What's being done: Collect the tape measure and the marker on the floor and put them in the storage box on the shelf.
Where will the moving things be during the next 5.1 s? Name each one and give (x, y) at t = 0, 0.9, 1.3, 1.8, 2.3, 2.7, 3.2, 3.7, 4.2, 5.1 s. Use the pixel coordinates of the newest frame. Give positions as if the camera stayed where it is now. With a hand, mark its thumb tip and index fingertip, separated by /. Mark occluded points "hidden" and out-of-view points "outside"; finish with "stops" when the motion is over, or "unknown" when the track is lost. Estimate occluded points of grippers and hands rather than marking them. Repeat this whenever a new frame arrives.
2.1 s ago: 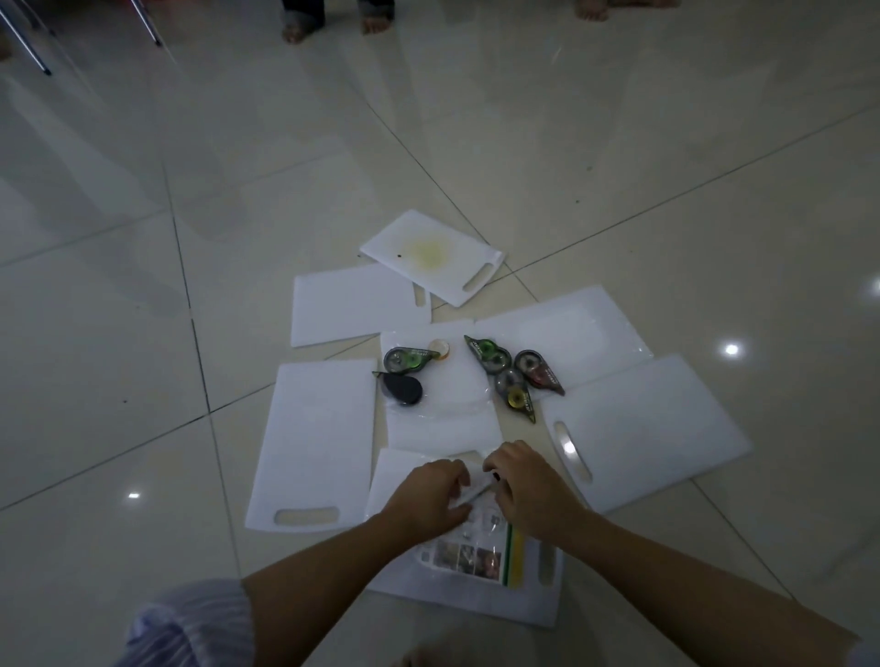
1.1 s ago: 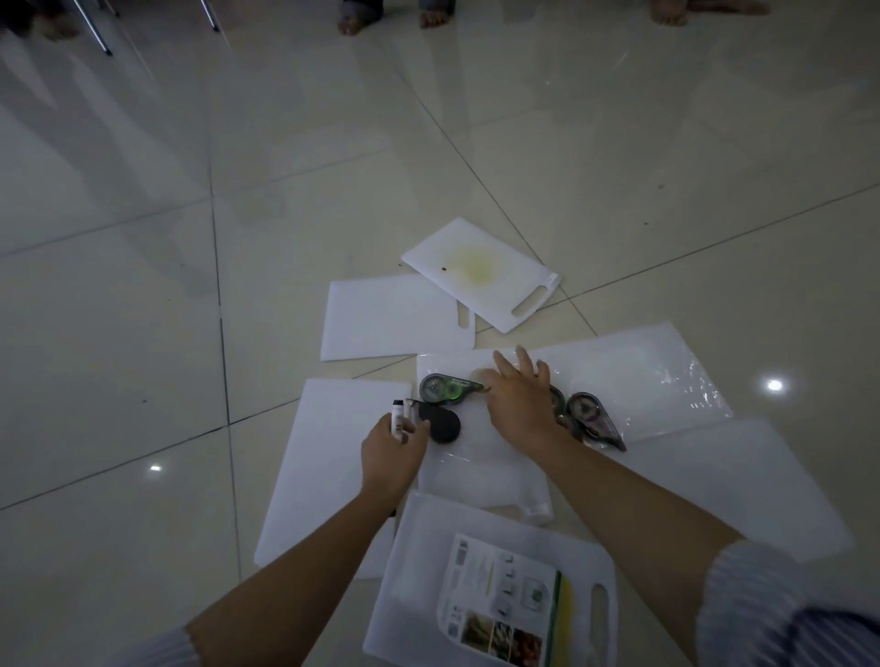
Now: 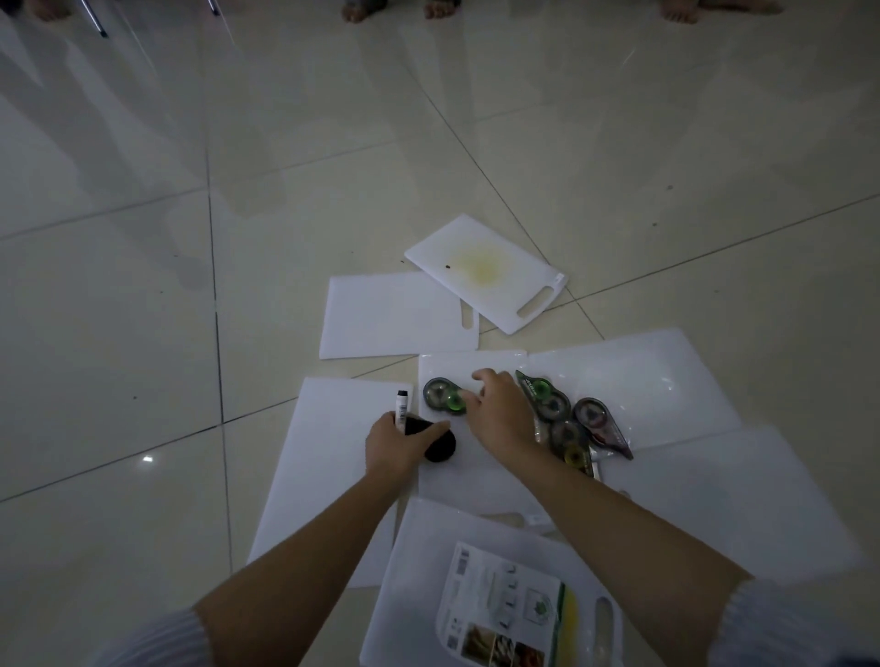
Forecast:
white marker with black cap: (401, 413) (437, 446) (455, 469) (470, 456) (730, 174) hidden hidden hidden hidden hidden
black correction tape dispenser: (435, 440) (463, 450) (477, 479) (485, 450) (784, 123) hidden hidden hidden hidden hidden
green and black correction tape dispenser: (445, 396) (604, 413) (624, 470) (574, 434) outside hidden hidden hidden hidden hidden
yellow correction tape dispenser: (571, 447) (571, 447) (571, 447) (681, 399) outside hidden hidden hidden hidden hidden
left hand: (446, 422)/(419, 430) (464, 411)/(466, 424) (495, 450)/(486, 439) (497, 416)/(501, 426) (759, 75)/(783, 113) unknown
right hand: (466, 390)/(475, 375) (593, 413)/(605, 404) (622, 418)/(599, 434) (554, 442)/(583, 417) outside unknown

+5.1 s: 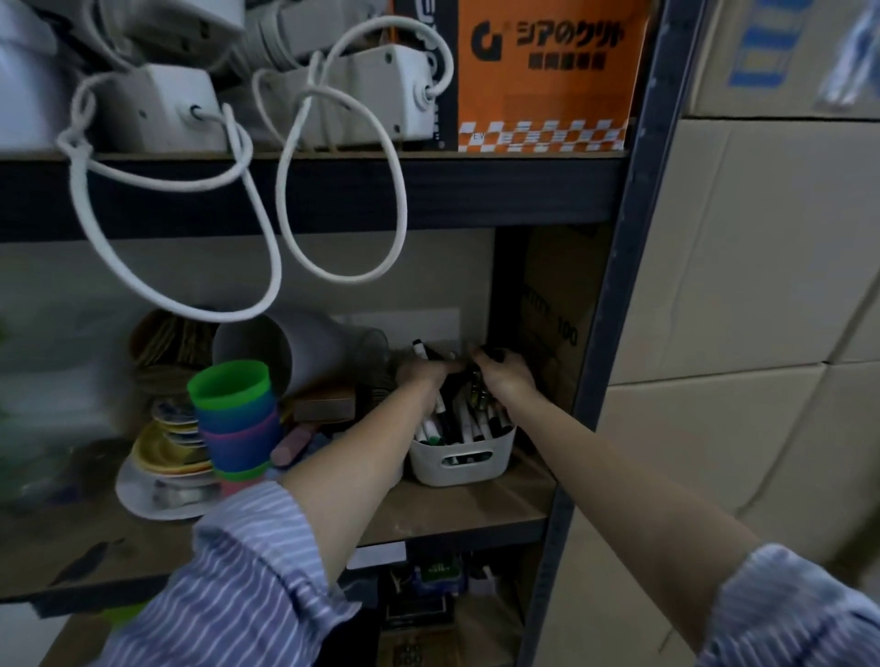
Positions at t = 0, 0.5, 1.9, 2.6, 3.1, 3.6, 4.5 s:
left hand: (470, 361)/(446, 365) (464, 343)/(465, 346) (450, 365)/(440, 373) (424, 348)/(410, 335) (420, 341)/(421, 342) (416, 367)/(424, 371) (67, 642)/(67, 602)
right hand: (471, 341)/(484, 348) (467, 349)/(477, 350) (493, 355)/(516, 348) (474, 322)/(494, 335) unknown

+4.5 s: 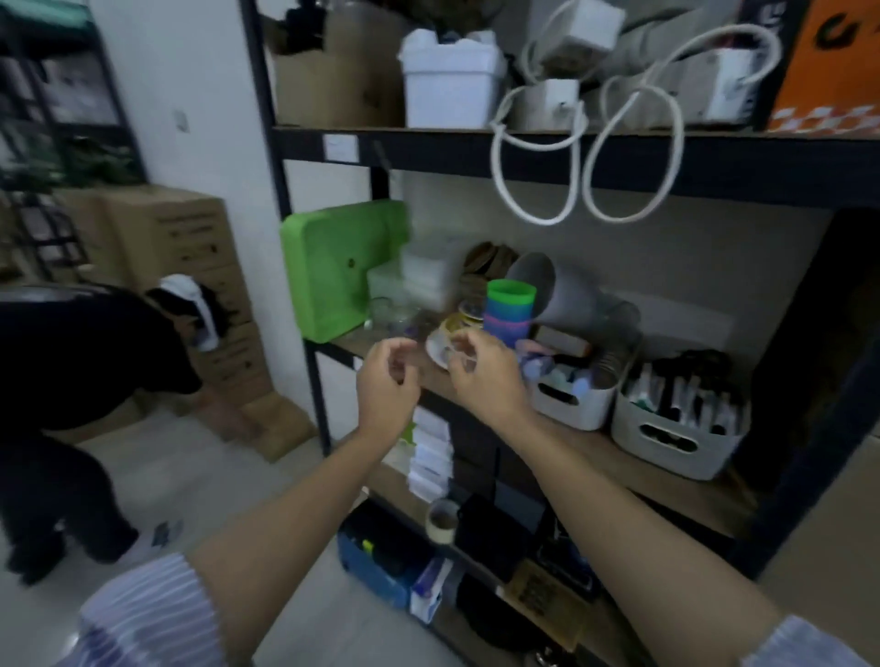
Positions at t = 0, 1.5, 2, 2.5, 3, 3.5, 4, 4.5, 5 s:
green correction tape dispenser: hidden outside outside outside outside outside outside (388, 507) (619, 380)
red correction tape dispenser: hidden outside outside outside outside outside outside (446, 504) (700, 384)
left hand: (405, 363)/(412, 347) outside outside outside outside outside outside (387, 506)/(395, 495) (616, 376)/(599, 356)
right hand: (455, 356)/(450, 342) outside outside outside outside outside outside (443, 464)/(447, 469) (705, 377)/(708, 376)

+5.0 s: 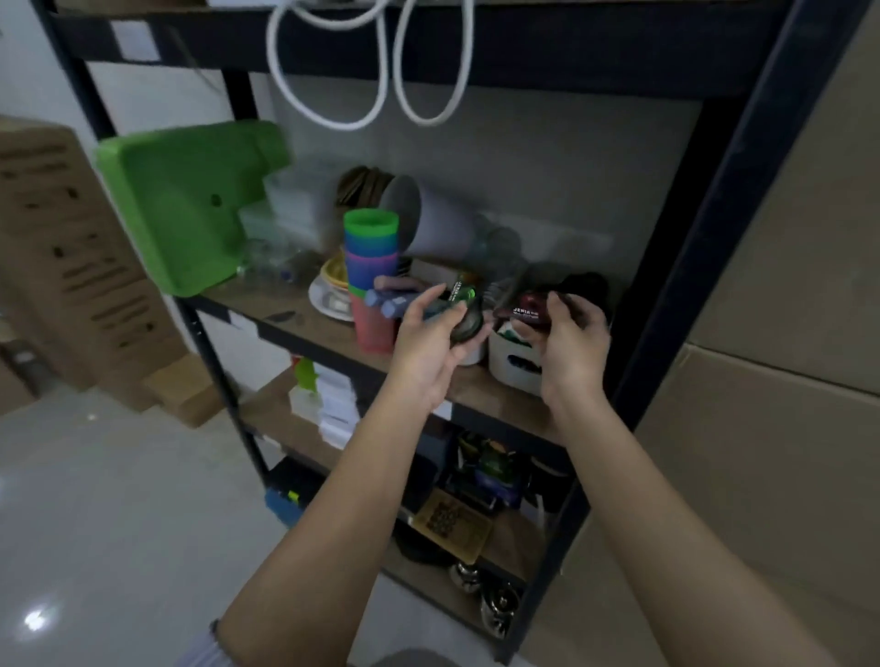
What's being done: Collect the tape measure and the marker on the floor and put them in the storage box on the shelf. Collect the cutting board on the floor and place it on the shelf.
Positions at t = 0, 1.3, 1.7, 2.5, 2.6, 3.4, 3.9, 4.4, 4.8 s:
left hand: (463, 308)/(452, 288) (521, 256)/(522, 255) (409, 302)/(417, 287) outside outside outside outside outside outside
right hand: (552, 302)/(559, 300) (568, 266)/(563, 262) (439, 298)/(428, 307) outside outside outside outside outside outside

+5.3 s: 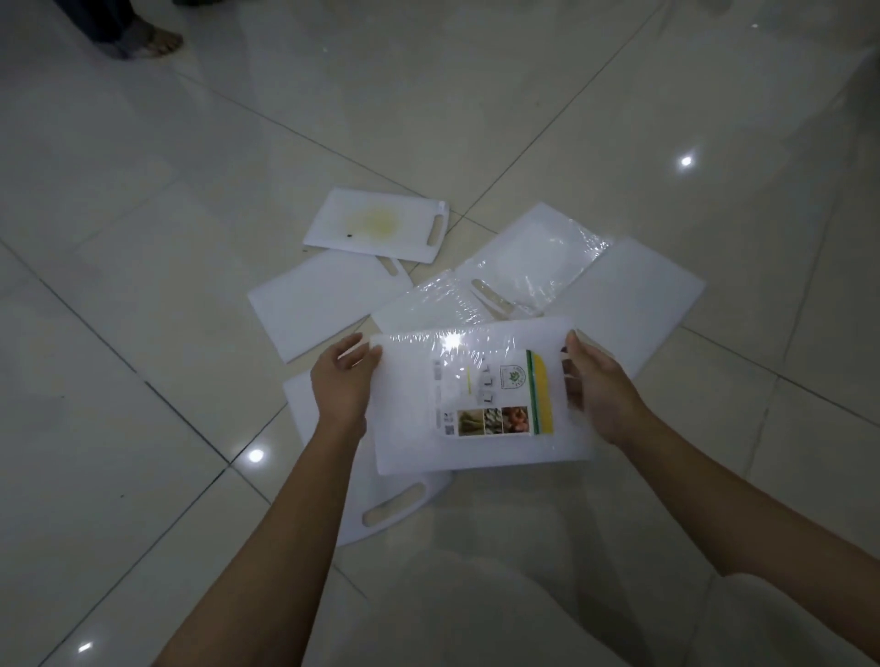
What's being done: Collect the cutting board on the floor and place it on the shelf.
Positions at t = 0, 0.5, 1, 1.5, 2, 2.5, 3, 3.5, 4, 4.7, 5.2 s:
white cutting board with label: (481, 395) (377, 345) (334, 407) (330, 423) (348, 417) (351, 418) (348, 412) (443, 314) outside hidden hidden
plastic-wrapped white cutting board: (424, 308) (424, 308) (424, 308) (446, 352) (444, 359) (441, 345) (396, 364) (447, 289) outside hidden hidden
left hand: (380, 348)/(361, 337) (336, 362)/(367, 367) (301, 423)/(310, 421) (301, 440)/(308, 434) (317, 434)/(319, 432) (323, 441)/(320, 434) (315, 384)/(334, 386) (415, 293)/(410, 288) outside unknown
right hand: (569, 335)/(547, 355) (458, 350)/(448, 358) (505, 368)/(530, 355) (499, 381)/(532, 363) (474, 365)/(526, 374) (495, 329)/(499, 360) (464, 336)/(455, 364) (517, 283)/(523, 309) outside unknown

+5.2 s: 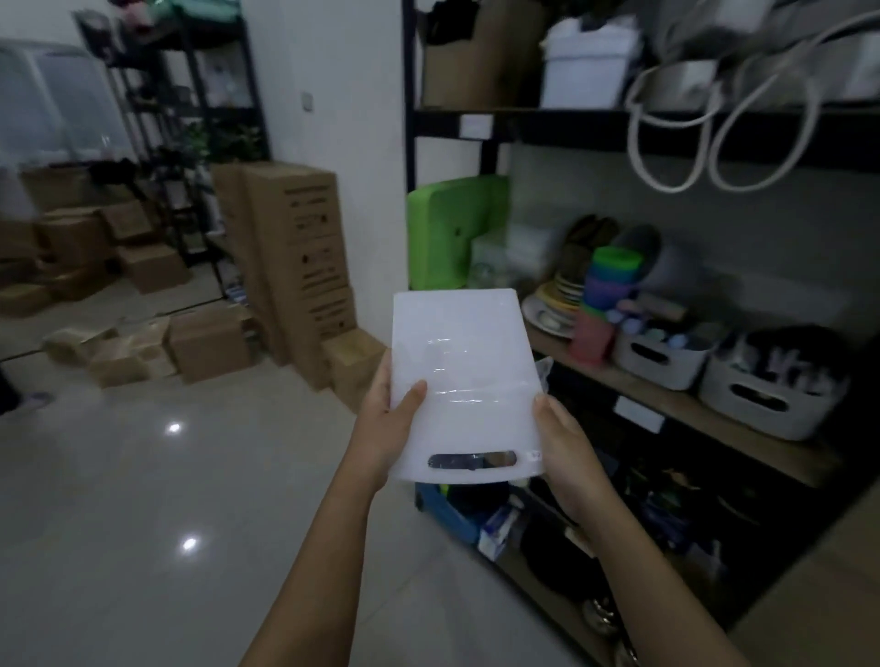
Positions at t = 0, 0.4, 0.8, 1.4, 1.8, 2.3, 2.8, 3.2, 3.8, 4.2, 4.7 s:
white cutting board with label: (467, 391) (658, 348) (776, 325) (782, 340) (785, 345) hidden hidden hidden hidden hidden hidden
plastic-wrapped white cutting board: (466, 384) (667, 334) (777, 309) (782, 326) (786, 331) (801, 333) (800, 356) hidden hidden hidden hidden
left hand: (424, 378)/(409, 340) (610, 337)/(601, 301) (723, 318)/(724, 317) (751, 338)/(731, 342) (744, 365)/(729, 361) (728, 343)/(731, 322) (524, 382)/(534, 372) (307, 541)/(305, 520) outside outside outside
right hand: (535, 394)/(511, 396) (734, 365)/(695, 367) (858, 344)/(825, 336) (858, 373)/(859, 378) (850, 393)/(862, 391) (802, 362)/(823, 335) (586, 387)/(585, 372) (365, 512)/(371, 481) outside outside outside

